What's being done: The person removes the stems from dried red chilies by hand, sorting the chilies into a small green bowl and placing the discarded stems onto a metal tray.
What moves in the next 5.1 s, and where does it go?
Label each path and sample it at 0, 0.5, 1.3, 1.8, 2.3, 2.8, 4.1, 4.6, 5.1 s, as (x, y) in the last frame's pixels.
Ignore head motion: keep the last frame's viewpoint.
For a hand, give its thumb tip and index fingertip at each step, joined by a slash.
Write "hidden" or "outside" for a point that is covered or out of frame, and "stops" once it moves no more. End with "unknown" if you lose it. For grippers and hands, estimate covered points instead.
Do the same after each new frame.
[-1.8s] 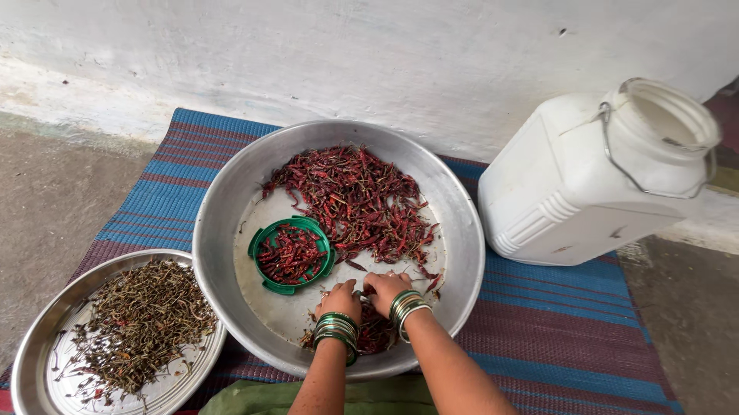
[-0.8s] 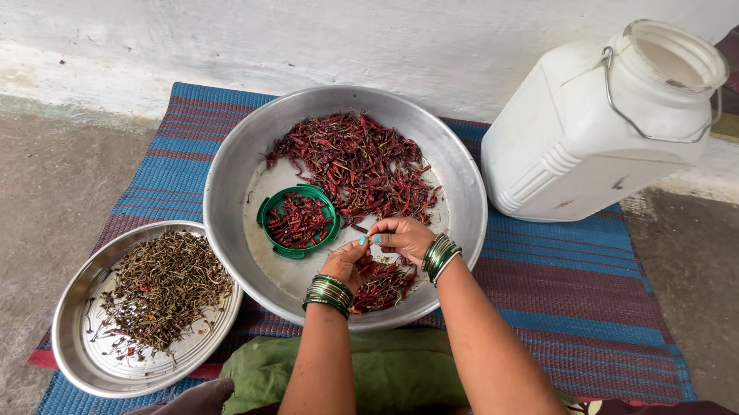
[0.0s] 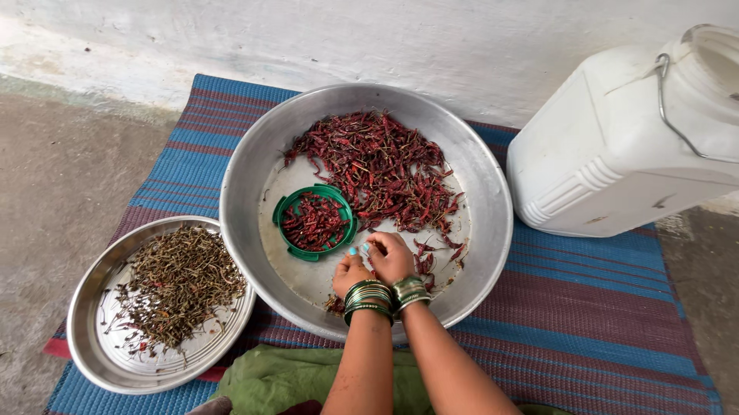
dried red chili: hidden hidden (383, 274) (379, 240) hidden hidden hidden hidden hidden
left hand: (355, 252)/(359, 256) (322, 252)/(321, 252) (375, 271)/(371, 276) (384, 247)/(385, 253) (341, 254)/(348, 253) (383, 269)/(384, 272) (376, 260)/(375, 269) (373, 247)/(373, 253) (342, 251)/(349, 249)
right hand: (371, 244)/(371, 238) (379, 252)/(374, 243) (387, 276)/(385, 272) (392, 248)/(388, 245) (385, 286)/(387, 283) (395, 267)/(390, 265) (386, 263)/(384, 260) (382, 248)/(378, 246) (400, 255)/(398, 256)

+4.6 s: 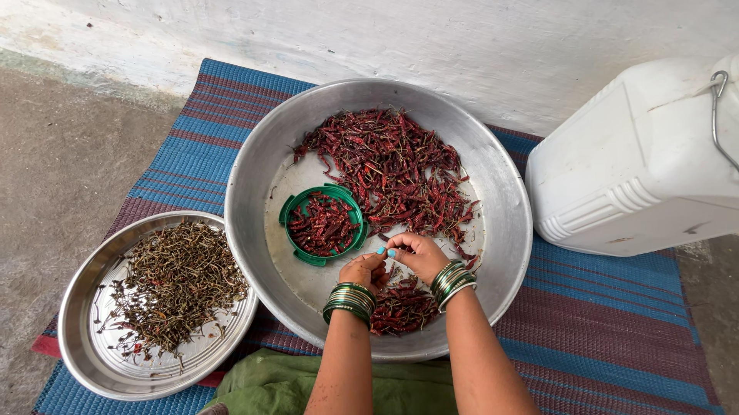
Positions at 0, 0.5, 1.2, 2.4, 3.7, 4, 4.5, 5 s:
left hand: (381, 250)/(381, 257) (348, 253)/(355, 252) (363, 266)/(361, 262) (369, 249)/(375, 257) (355, 245)/(359, 251) (347, 240)/(353, 245) (333, 259)/(338, 251) (331, 257)/(336, 251)
right hand: (391, 253)/(387, 250) (407, 259)/(404, 259) (389, 279)/(391, 272) (399, 256)/(396, 254) (365, 247)/(363, 243) (374, 234)/(371, 232) (379, 269)/(377, 264) (381, 270)/(385, 271)

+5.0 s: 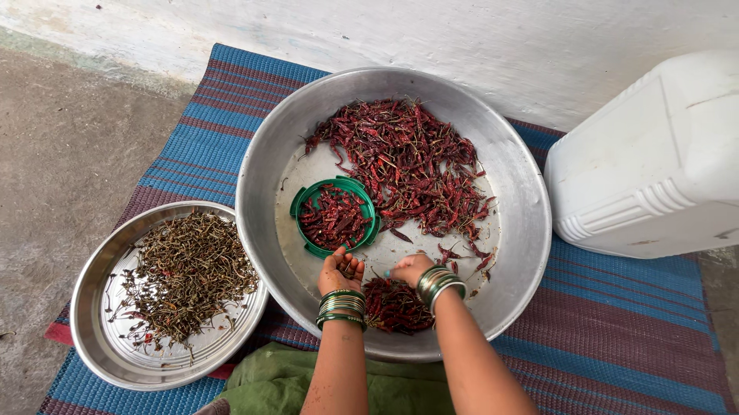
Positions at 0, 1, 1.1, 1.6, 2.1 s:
dried red chili: hidden (389, 271) (390, 268) (390, 261) (400, 254)
left hand: (338, 255)/(343, 248) (363, 259)/(363, 256) (376, 264)/(374, 266) (377, 257)/(375, 266) (362, 236)/(364, 241)
right hand: (390, 269)/(393, 269) (385, 279)/(387, 274) (385, 275)/(385, 271) (386, 269)/(385, 261) (393, 242)/(390, 241)

